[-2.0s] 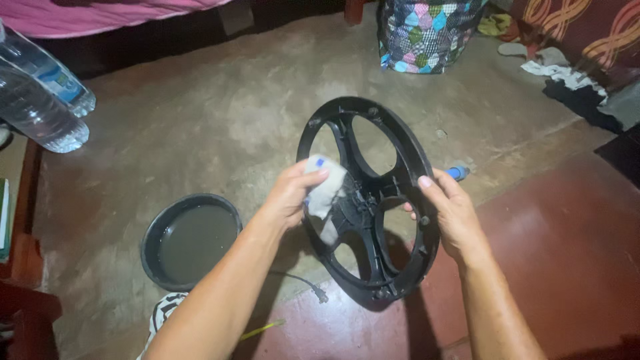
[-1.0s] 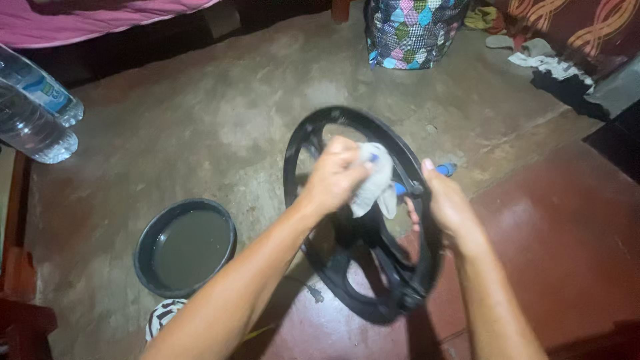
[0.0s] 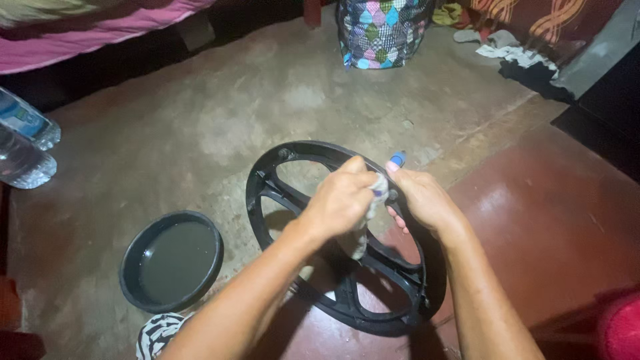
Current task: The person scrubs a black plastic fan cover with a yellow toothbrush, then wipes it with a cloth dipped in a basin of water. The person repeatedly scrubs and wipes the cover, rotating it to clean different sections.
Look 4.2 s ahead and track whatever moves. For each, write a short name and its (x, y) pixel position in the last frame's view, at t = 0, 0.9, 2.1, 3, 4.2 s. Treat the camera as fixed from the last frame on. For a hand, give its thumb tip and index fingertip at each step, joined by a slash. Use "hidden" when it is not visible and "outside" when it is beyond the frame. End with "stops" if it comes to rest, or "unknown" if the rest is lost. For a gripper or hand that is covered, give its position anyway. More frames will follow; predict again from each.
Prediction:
black round plastic fan base with blue pole: (346, 240) (344, 233) (338, 230) (328, 227) (326, 221)
grey-white cloth with blue marks: (372, 203) (353, 171) (350, 171) (337, 188) (339, 165)
left hand: (366, 194)/(374, 191) (341, 183)/(352, 171) (344, 189)/(345, 178) (327, 165)/(327, 158) (331, 182)/(337, 167)
right hand: (390, 166)/(384, 193) (393, 166)/(375, 166) (384, 165)/(362, 165) (382, 179)/(364, 192) (374, 173)/(357, 185)

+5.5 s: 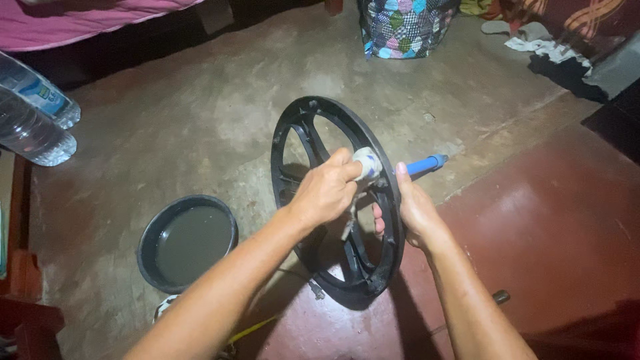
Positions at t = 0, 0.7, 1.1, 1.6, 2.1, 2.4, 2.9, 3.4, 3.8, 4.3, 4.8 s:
black round plastic fan base with blue pole: (338, 204) (341, 203) (338, 202) (339, 193) (337, 193) (340, 190) (337, 189) (332, 188) (328, 188) (327, 183) (337, 195)
grey-white cloth with blue marks: (366, 168) (374, 174) (358, 193) (361, 190) (363, 210) (378, 205) (353, 243) (376, 153) (360, 118) (383, 211) (331, 174)
left hand: (351, 184)/(360, 178) (379, 183)/(374, 182) (353, 194)/(357, 190) (350, 195)/(358, 189) (360, 195)/(366, 190) (371, 207)/(378, 200) (356, 213)/(356, 217) (379, 163)/(375, 157) (358, 123)/(357, 119) (374, 199)/(376, 197) (327, 161)/(336, 141)
right hand: (405, 165)/(377, 194) (403, 161)/(374, 190) (403, 166)/(372, 194) (400, 172)/(377, 195) (399, 172)/(372, 178) (402, 173)/(377, 183) (398, 170)/(375, 193) (383, 180)/(366, 199) (377, 183)/(357, 208) (379, 188)/(364, 185) (397, 176)/(368, 194)

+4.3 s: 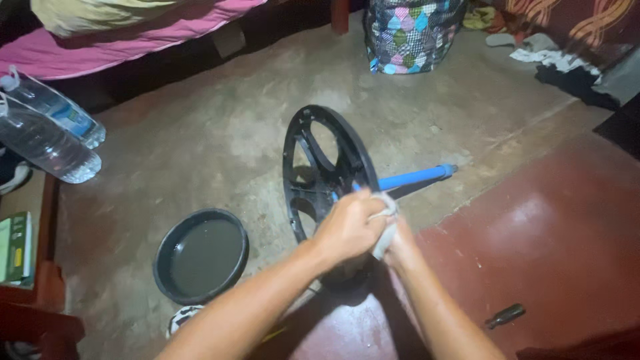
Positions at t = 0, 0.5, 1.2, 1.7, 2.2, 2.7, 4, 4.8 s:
black round plastic fan base with blue pole: (331, 195) (340, 205) (344, 199) (348, 206) (349, 205) (353, 213) (341, 202) (342, 202)
grey-white cloth with blue marks: (386, 220) (334, 186) (370, 237) (331, 210) (330, 224) (381, 194) (357, 196) (365, 170)
left hand: (376, 208)/(378, 207) (330, 173)/(338, 154) (366, 252)/(369, 234) (331, 215)/(333, 186) (332, 212)/(337, 199) (389, 210)/(404, 188) (366, 179)/(359, 171) (364, 172)/(367, 160)
right hand: (382, 199)/(368, 196) (399, 186)/(372, 204) (405, 178)/(380, 199) (408, 172)/(378, 193) (408, 165)/(382, 187) (407, 164)/(383, 174) (406, 192)/(374, 206) (399, 184)/(370, 209)

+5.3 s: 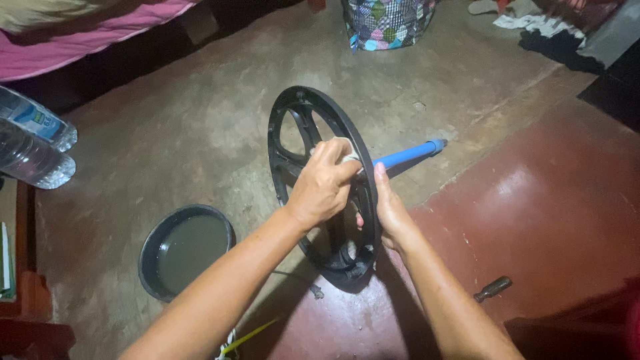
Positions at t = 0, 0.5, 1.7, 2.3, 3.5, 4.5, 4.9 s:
black round plastic fan base with blue pole: (323, 188) (325, 188) (321, 188) (323, 187) (314, 185) (314, 182) (335, 200)
grey-white cloth with blue marks: (348, 155) (336, 135) (343, 160) (347, 205) (325, 229) (303, 209) (313, 177)
left hand: (346, 176)/(358, 165) (328, 159)/(348, 147) (332, 171)/(343, 157) (342, 182)/(352, 164) (331, 193)/(337, 179) (290, 191)/(298, 183) (308, 169)/(308, 151)
right hand: (382, 166)/(354, 189) (382, 166)/(353, 191) (371, 161)/(354, 160) (372, 160)/(357, 160) (366, 174)/(353, 178) (368, 181)/(346, 207) (396, 155)/(378, 158)

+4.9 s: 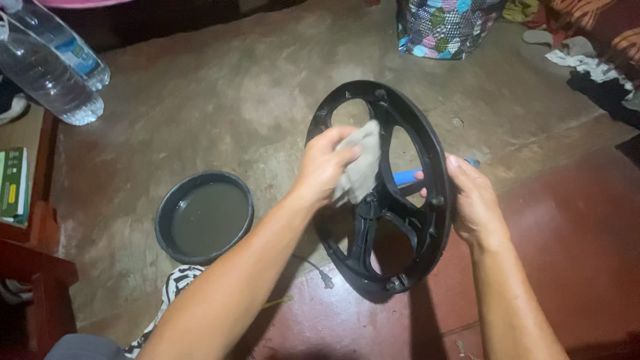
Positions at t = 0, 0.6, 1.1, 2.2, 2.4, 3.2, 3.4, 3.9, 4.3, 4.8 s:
black round plastic fan base with blue pole: (378, 190) (374, 188) (374, 191) (376, 189) (373, 189) (367, 180) (362, 179) (358, 162) (353, 165) (369, 185)
grey-white cloth with blue marks: (360, 163) (429, 178) (401, 141) (379, 125) (376, 103) (365, 214) (397, 143) (403, 92) (375, 138) (385, 101)
left hand: (357, 154)/(360, 137) (421, 190)/(442, 183) (395, 136)/(412, 125) (370, 111)/(379, 105) (370, 119)/(376, 107) (387, 171)/(392, 173) (411, 115)/(417, 100) (409, 99)/(406, 85) (415, 182)/(416, 176) (385, 74)/(378, 76)
right hand: (452, 158)/(430, 157) (452, 157)/(433, 153) (449, 165)/(427, 164) (444, 166)/(421, 161) (443, 166)/(422, 159) (431, 166)/(413, 161) (435, 166)/(411, 171) (382, 213)/(383, 195) (371, 213)/(373, 195) (410, 199)/(404, 178)

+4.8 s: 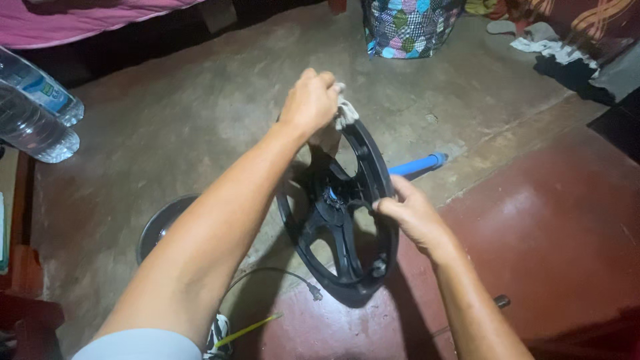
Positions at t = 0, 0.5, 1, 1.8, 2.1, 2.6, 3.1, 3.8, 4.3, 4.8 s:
black round plastic fan base with blue pole: (336, 196) (321, 192) (352, 216) (369, 224) (366, 221) (363, 218) (362, 221) (363, 219) (362, 216) (341, 204)
grey-white cloth with blue marks: (342, 110) (301, 130) (277, 168) (269, 150) (279, 101) (294, 136) (329, 148) (380, 158) (369, 180) (335, 154)
left hand: (337, 85)/(332, 87) (292, 90)/(284, 93) (260, 133)/(262, 135) (248, 147)/(254, 141) (265, 89)/(269, 76) (331, 148)/(346, 133) (320, 151)/(335, 131) (372, 178)/(395, 168) (351, 166)/(378, 159) (327, 142)/(331, 126)
right hand: (377, 205)/(371, 184) (391, 192)/(393, 182) (388, 182)/(406, 183) (399, 179)/(420, 182) (424, 154)/(411, 156) (421, 155)/(405, 153) (415, 155)/(400, 155) (412, 150)/(395, 155) (422, 141)/(406, 140) (405, 159)/(384, 176)

